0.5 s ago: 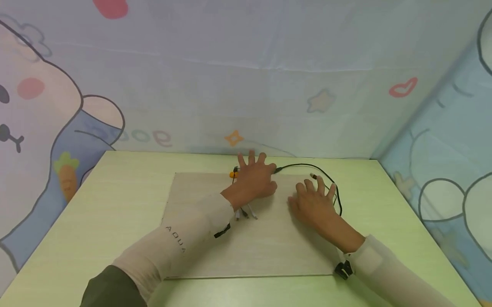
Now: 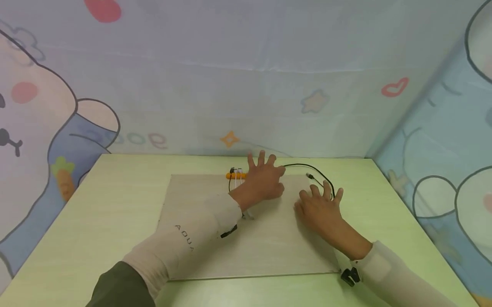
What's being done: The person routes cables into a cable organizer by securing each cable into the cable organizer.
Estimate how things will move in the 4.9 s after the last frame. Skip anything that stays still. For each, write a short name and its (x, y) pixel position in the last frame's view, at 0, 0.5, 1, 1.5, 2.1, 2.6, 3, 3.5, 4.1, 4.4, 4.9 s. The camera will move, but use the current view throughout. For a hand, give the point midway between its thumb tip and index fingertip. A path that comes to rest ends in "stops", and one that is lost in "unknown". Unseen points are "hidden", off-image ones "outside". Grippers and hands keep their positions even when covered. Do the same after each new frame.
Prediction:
left hand: (278, 176) (281, 175) (287, 173) (291, 173) (295, 174) (303, 173) (306, 174) (306, 173) (306, 172) (307, 167) (302, 167)
right hand: (296, 198) (309, 204) (318, 206) (322, 208) (322, 209) (322, 210) (321, 210) (323, 211) (328, 210) stops

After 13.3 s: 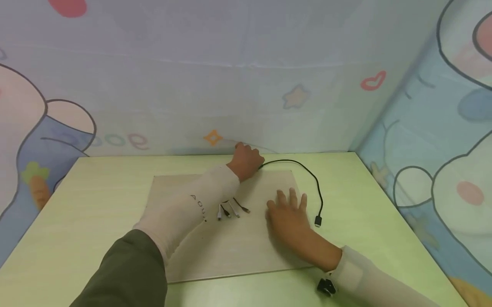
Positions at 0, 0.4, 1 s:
left hand: (252, 165) (260, 167) (271, 170)
right hand: (267, 207) (280, 205) (297, 204)

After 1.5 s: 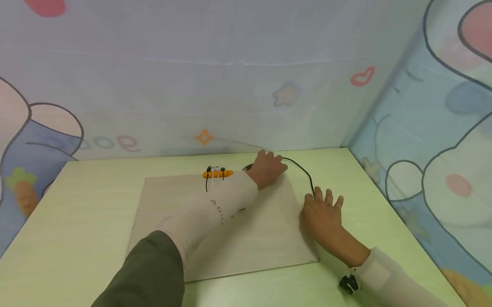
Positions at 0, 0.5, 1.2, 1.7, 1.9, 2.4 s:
thick black USB cable: (302, 169) (302, 169) (307, 174) (305, 178) stops
left hand: (275, 171) (284, 174) (293, 174) stops
right hand: (304, 204) (308, 209) (312, 211) (320, 212) stops

